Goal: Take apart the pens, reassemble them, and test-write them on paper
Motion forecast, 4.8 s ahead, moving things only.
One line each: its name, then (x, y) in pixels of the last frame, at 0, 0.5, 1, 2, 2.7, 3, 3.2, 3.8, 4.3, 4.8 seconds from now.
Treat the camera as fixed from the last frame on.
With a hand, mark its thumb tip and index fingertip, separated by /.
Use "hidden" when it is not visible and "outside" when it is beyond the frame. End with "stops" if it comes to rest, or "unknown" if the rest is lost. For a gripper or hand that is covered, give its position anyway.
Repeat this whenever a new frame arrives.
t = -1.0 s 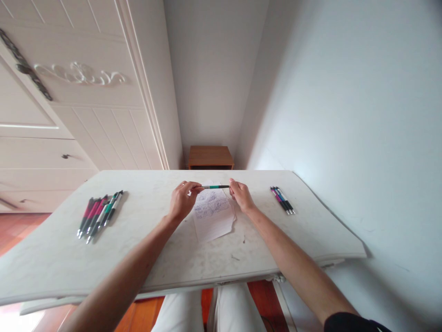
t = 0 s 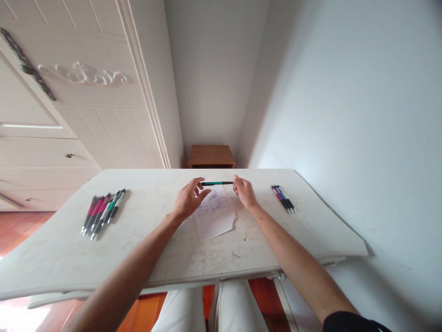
green pen barrel: (209, 184) (209, 185) (209, 186) (208, 185) (209, 186) (208, 187) (209, 186) (200, 185) (196, 187) (197, 190)
left hand: (209, 190)/(205, 181) (201, 183)/(200, 194) (202, 184)/(201, 193) (205, 187)/(201, 182) (205, 185)/(203, 189) (207, 189)/(204, 186) (205, 186)/(204, 190) (199, 185)/(198, 184) (195, 183)/(199, 184) (192, 190)/(196, 191)
right hand: (235, 175)/(237, 190) (232, 177)/(232, 189) (231, 178)/(232, 189) (230, 179)/(230, 188) (229, 180)/(229, 186) (229, 180)/(229, 186) (229, 181)/(229, 183) (235, 183)/(235, 181) stops

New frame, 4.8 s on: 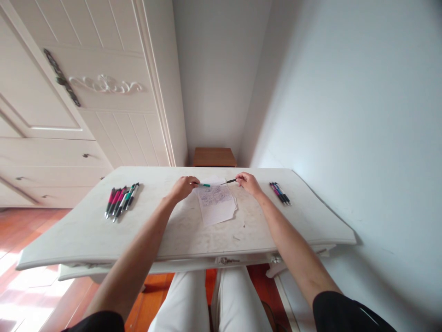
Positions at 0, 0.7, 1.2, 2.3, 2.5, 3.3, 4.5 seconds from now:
black pen grip section: (231, 181) (225, 180) (234, 177) (218, 185) (217, 184) (219, 183) (216, 186)
thin ink refill: (222, 184) (213, 183) (214, 186) (218, 194) stops
left hand: (198, 184)/(201, 185) (209, 185)/(209, 184) (204, 186)/(204, 187) (215, 191)/(216, 184) (214, 188)/(214, 186) (216, 187)/(215, 185) (210, 185)/(209, 194)
right hand: (237, 180)/(236, 179) (230, 180)/(230, 179) (238, 178)/(239, 177) (223, 184)/(224, 182) (223, 184)/(223, 182) (226, 178)/(227, 189) (222, 182)/(223, 192)

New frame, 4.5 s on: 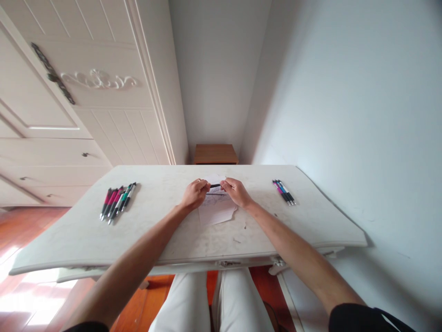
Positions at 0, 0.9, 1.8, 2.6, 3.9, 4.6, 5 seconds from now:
black pen grip section: (215, 185) (217, 182) (219, 184) (219, 182) (218, 181) (216, 180) (212, 177)
left hand: (209, 185)/(208, 193) (210, 183)/(210, 188) (213, 184)/(213, 190) (214, 177)/(207, 189) (218, 182)/(215, 181) (211, 176)/(210, 189) (207, 174)/(207, 186)
right hand: (221, 182)/(222, 191) (224, 176)/(226, 190) (224, 176)/(228, 190) (225, 178)/(228, 190) (226, 175)/(231, 189) (221, 181)/(221, 182) (226, 180)/(225, 177)

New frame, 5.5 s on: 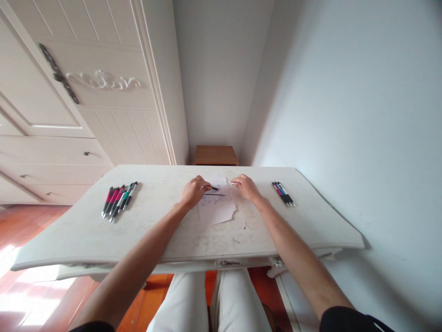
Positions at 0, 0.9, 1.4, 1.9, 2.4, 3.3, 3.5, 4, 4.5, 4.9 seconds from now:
left hand: (210, 187)/(211, 186) (206, 193)/(208, 195) (206, 193)/(207, 195) (207, 191)/(207, 194) (208, 191)/(207, 193) (206, 192)/(205, 194) (203, 187)/(205, 187) (190, 181)/(196, 180) (189, 181)/(195, 175) (197, 183)/(202, 179)
right hand: (234, 184)/(230, 183) (233, 180)/(231, 180) (223, 195)/(221, 194) (224, 193)/(222, 190) (225, 192)/(224, 191) (234, 188)/(232, 187) (238, 176)/(239, 182) (246, 174)/(243, 180) (247, 173)/(243, 174) (246, 176)/(242, 165)

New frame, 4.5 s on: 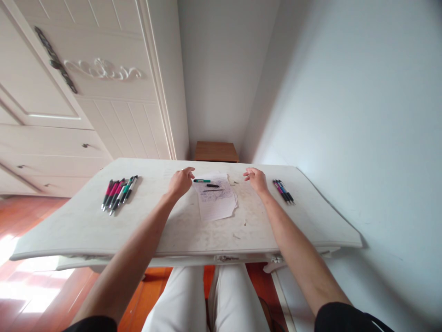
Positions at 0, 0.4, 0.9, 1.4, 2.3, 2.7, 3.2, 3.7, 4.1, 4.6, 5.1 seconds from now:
green pen barrel: (202, 181) (202, 181) (199, 177) (193, 163) (200, 168) (209, 176) (212, 177) (209, 177) stops
left hand: (189, 176)/(196, 170) (198, 178)/(203, 175) (198, 177)/(201, 179) (198, 167)/(200, 169) (204, 173)/(202, 172) (209, 181)/(211, 179) (210, 182)/(213, 180) (210, 180)/(212, 178) (206, 178)/(209, 177) stops
right hand: (249, 170)/(244, 171) (247, 173)/(243, 162) (223, 178)/(219, 178) (212, 183)/(211, 184) (218, 176)/(216, 177) (225, 172)/(225, 173) (220, 178)/(220, 178) (223, 176)/(223, 175) (223, 191)/(222, 190) stops

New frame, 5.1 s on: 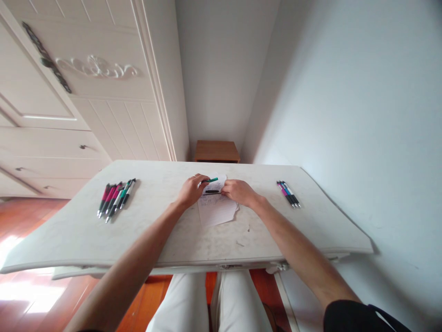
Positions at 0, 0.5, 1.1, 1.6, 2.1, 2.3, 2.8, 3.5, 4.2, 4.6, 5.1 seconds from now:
thin ink refill: (212, 194) (222, 181) (226, 182) (225, 183) (223, 184) (222, 184) (223, 182) (222, 181) (223, 178) (219, 179) (219, 181)
right hand: (223, 192)/(223, 195) (234, 182)/(233, 185) (239, 183)/(239, 188) (238, 184)/(238, 188) (233, 183)/(233, 187) (232, 182)/(231, 186) (230, 181)/(230, 184) (230, 179)/(231, 183) (233, 173)/(232, 176) (235, 184)/(233, 183) (234, 180)/(232, 182)

